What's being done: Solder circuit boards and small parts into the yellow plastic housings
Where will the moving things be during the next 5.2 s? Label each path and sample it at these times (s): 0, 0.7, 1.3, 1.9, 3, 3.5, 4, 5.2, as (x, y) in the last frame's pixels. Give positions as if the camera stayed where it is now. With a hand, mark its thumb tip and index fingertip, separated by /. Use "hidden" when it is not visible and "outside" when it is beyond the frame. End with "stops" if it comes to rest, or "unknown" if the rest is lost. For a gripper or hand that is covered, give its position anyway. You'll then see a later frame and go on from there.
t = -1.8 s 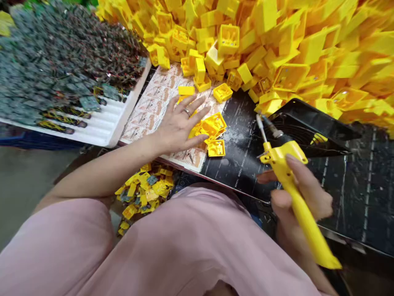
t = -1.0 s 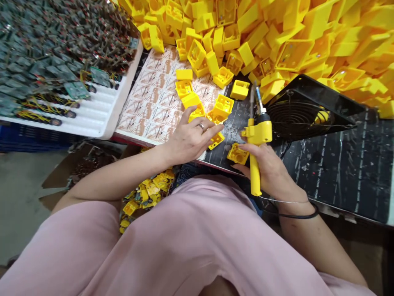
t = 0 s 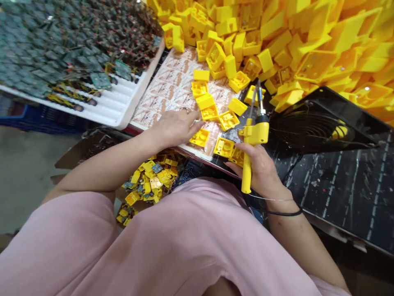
yellow soldering gun: (255, 135) (263, 134) (265, 130) (216, 124) (221, 126) hidden hidden (251, 161)
yellow plastic housing: (238, 156) (241, 153) (242, 150) (247, 153) stops
yellow plastic housing: (199, 137) (207, 139) (207, 139) (205, 138) (205, 146) stops
green circuit board with wired buzzer: hidden hidden hidden (163, 59) (185, 111) (179, 113) hidden (178, 143)
left hand: (201, 123)/(196, 119) (169, 79)/(172, 77) (156, 57)/(149, 50) (169, 54)/(170, 43) (189, 127)/(188, 128) (195, 140)/(198, 144) (194, 143)/(194, 145) (191, 126)/(195, 127)
right hand: (228, 163)/(233, 145) (229, 155)/(240, 138) (234, 151)/(242, 136) (208, 146)/(201, 137) (204, 153)/(205, 139) unknown

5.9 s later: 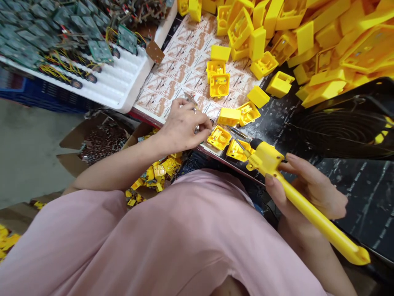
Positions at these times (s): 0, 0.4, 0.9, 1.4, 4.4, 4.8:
yellow soldering gun: (266, 160) (257, 162) (271, 163) (263, 163) (280, 162) (260, 158)
green circuit board with wired buzzer: (191, 100) hidden hidden hidden (191, 145) (191, 146)
right hand: (264, 173)/(296, 156) (258, 174)/(265, 174) (267, 176)/(272, 177) (261, 176)/(276, 159) (280, 174)/(307, 155) (258, 168)/(268, 175)

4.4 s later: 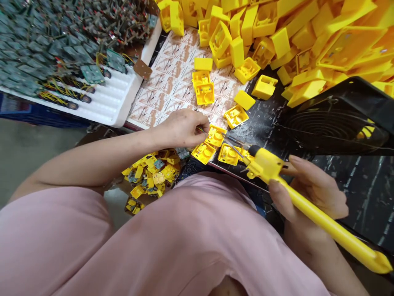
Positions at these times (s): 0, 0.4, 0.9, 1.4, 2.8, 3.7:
yellow soldering gun: (265, 165) (245, 163) (243, 161) hidden (264, 158) (254, 164)
right hand: (268, 177)/(288, 158) (244, 173)/(253, 179) (245, 173)/(252, 179) unknown

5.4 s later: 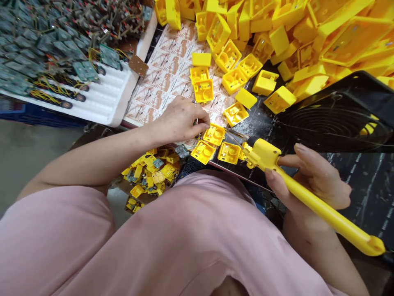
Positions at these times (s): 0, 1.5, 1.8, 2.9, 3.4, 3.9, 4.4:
yellow soldering gun: hidden (304, 148) (288, 139) (253, 131) (284, 128) (235, 126) (288, 144)
yellow plastic housing: (257, 150) (257, 150) (251, 156) hidden (256, 151) (264, 150) (264, 150)
yellow plastic housing: (229, 153) (229, 153) (229, 153) (232, 145) (231, 147) (223, 150) (233, 152)
yellow plastic housing: (203, 152) (203, 152) (192, 151) hidden hidden hidden hidden
yellow plastic housing: (214, 135) (214, 135) (200, 132) hidden hidden hidden hidden
yellow plastic housing: (204, 90) (204, 90) (204, 90) (216, 138) (213, 139) (213, 144) (216, 144)
green circuit board with wired buzzer: hidden hidden hidden hidden hidden (201, 124) (198, 131)
left hand: (204, 125)/(205, 127) (206, 129)/(212, 112) (188, 160)/(207, 140) (215, 147)/(221, 124) unknown

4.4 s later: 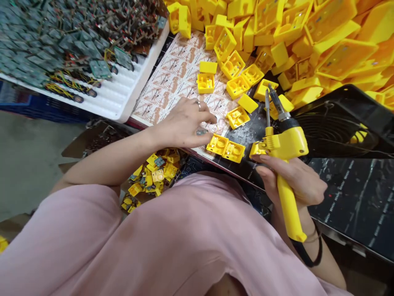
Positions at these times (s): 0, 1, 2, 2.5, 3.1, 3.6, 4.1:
yellow soldering gun: (285, 145) (240, 126) (247, 156) (251, 173) (260, 169) (269, 166) (257, 167)
green circuit board with wired buzzer: (201, 132) (183, 122) hidden hidden hidden hidden hidden
left hand: (209, 134)/(212, 125) (194, 129)/(195, 123) (209, 142)/(208, 144) (208, 143)/(206, 145) (209, 145)/(205, 143) (211, 137)/(210, 140) (212, 138)/(210, 142)
right hand: (256, 161)/(256, 157) (219, 152)/(221, 140) unknown

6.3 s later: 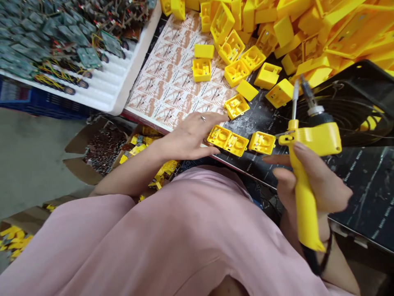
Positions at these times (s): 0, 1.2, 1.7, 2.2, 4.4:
yellow soldering gun: (311, 141) (266, 126) (257, 114) (240, 117) (264, 114)
yellow plastic housing: (236, 145) (232, 142) (225, 141) (223, 145) (242, 140)
yellow plastic housing: (219, 137) (211, 130) (206, 127) (214, 138) (227, 129)
left hand: (220, 149)/(226, 121) (206, 135)/(223, 120) (132, 63)/(131, 36) unknown
right hand: (262, 165)/(283, 143) (232, 150)/(237, 132) (219, 145)/(225, 122) (219, 145)/(217, 130) (233, 138)/(243, 123)

